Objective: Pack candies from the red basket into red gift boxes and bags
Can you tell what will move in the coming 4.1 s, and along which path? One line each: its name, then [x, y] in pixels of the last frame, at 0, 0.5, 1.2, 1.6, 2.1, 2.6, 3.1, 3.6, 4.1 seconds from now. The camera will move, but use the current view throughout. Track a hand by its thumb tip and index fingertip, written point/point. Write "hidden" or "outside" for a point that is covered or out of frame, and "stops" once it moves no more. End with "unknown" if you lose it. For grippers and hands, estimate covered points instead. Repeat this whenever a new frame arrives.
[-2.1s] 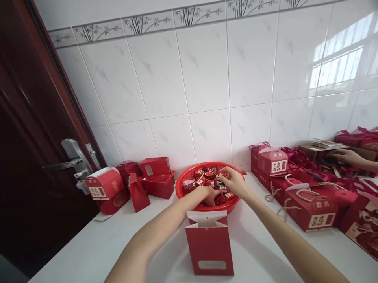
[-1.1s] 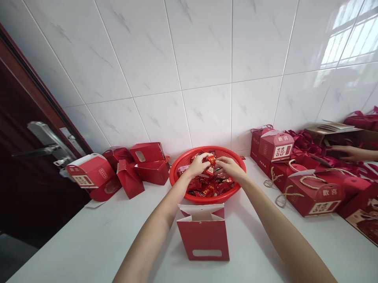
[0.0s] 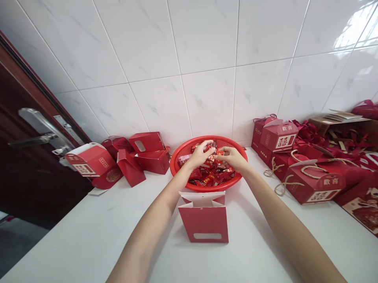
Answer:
handful of wrapped candies: [215, 153] [218, 154] [216, 153] [218, 151] [220, 154] [220, 153] [217, 148] [214, 157] [212, 178]
left hand: [214, 149]/[215, 142] [214, 156]/[216, 144] [210, 155]/[211, 148] [218, 156]/[215, 146] [223, 157]/[220, 145] [222, 156]/[217, 142] [220, 154]/[216, 139] [197, 181]/[197, 171] [198, 208]/[204, 199]
right hand: [211, 158]/[219, 155] [219, 153]/[222, 152] [218, 151]/[222, 152] [220, 146]/[225, 150] [219, 147]/[223, 151] [219, 146]/[224, 150] [217, 150]/[217, 144] [215, 161]/[217, 148] [212, 186]/[205, 176]

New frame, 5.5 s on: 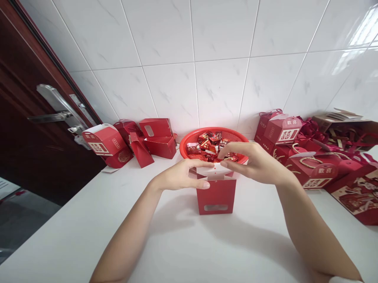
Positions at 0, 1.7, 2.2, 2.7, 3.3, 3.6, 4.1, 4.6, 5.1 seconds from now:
red gift bag with window: [216, 193] hidden hidden hidden hidden hidden [338, 193] stops
red gift bag with window: [141, 151] [141, 151] [141, 151] [141, 154] [146, 151] [148, 155] [200, 196] [215, 197] [212, 199]
left hand: [209, 186]/[218, 166] [198, 155]/[200, 153] [180, 147]/[185, 145] [138, 148]/[137, 140] [138, 142]/[143, 134] [136, 146]/[145, 146] [193, 163]/[209, 156] [218, 173]/[224, 163] [216, 163]/[221, 162]

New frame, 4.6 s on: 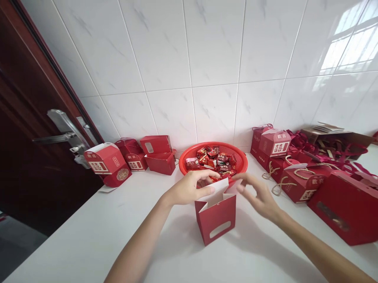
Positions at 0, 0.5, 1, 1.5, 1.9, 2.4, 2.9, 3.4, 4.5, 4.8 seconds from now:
handful of wrapped candies: hidden hidden hidden [218, 153] [217, 151] [225, 152] [230, 149] [231, 150] [235, 148] [235, 149]
left hand: [218, 189]/[223, 179] [216, 178]/[220, 177] [223, 183]/[232, 167] [219, 164]/[220, 157] [222, 160]/[222, 147] [216, 149]/[220, 151] [225, 171]/[228, 167] [221, 175]/[230, 166] [218, 168]/[219, 168] [217, 160]/[221, 152]
right hand: [237, 184]/[233, 180] [220, 164]/[219, 161] [221, 153]/[222, 155] [222, 152]/[223, 152] [219, 157]/[220, 152] [228, 151]/[226, 150] [228, 148]/[232, 146] [230, 145]/[231, 146] [234, 144]/[232, 144] [234, 144]/[232, 144]

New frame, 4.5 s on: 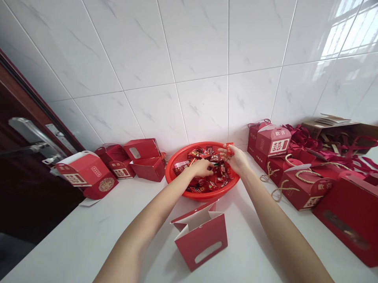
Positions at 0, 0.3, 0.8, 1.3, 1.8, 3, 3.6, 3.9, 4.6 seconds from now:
handful of wrapped candies: [228, 151] [229, 151] [229, 151] [226, 151] [218, 150] [225, 151] [225, 150] [224, 152] [219, 155]
left hand: [211, 173]/[213, 172] [209, 164]/[214, 155] [219, 171]/[227, 170] [217, 157]/[215, 155] [217, 154]/[213, 143] [213, 184]/[219, 172] [212, 171]/[217, 169] [212, 167]/[215, 155] [214, 151]/[211, 151]
right hand: [227, 146]/[225, 146] [227, 146]/[225, 146] [226, 146]/[226, 146] [225, 146]/[223, 146] [218, 149]/[217, 146] [224, 148]/[226, 148] [223, 147]/[225, 148] [222, 148]/[224, 149] [213, 153]/[215, 152]

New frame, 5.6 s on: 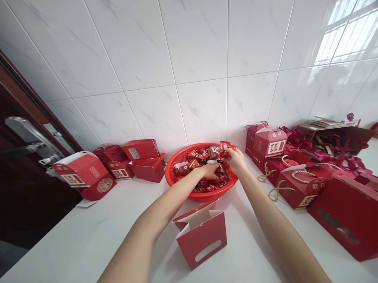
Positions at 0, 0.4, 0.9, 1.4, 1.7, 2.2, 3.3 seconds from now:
handful of wrapped candies: [226, 150] [224, 148] [212, 155] [212, 154] [220, 159] [194, 197] hidden
left hand: [217, 179]/[221, 165] [214, 167]/[215, 165] [203, 170]/[198, 158] [192, 181]/[194, 177] [184, 240]/[188, 239] [188, 226]/[197, 210] [189, 224]/[201, 199]
right hand: [223, 147]/[226, 148] [222, 145]/[224, 146] [212, 152]/[214, 152] [213, 149]/[216, 151] [225, 152]/[232, 157] [197, 192]/[198, 197] [188, 193]/[194, 200]

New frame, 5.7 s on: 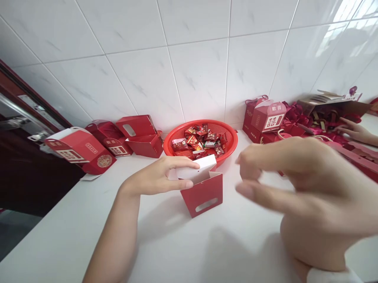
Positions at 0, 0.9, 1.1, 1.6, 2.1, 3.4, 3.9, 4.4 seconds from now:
red gift bag with window: [202, 191] [192, 175] [201, 177] [224, 168] [334, 178] hidden hidden hidden
left hand: [194, 184]/[201, 170] [181, 148]/[183, 147] [184, 154]/[186, 152] [184, 156]/[190, 139] [191, 155]/[192, 150] [181, 152]/[186, 148] unknown
right hand: [229, 177]/[245, 191] [202, 140]/[201, 151] [203, 142]/[204, 145] [237, 128]/[232, 129] [375, 175]/[370, 176] [234, 209]/[228, 201] [219, 218]/[212, 218] [217, 217]/[211, 221]

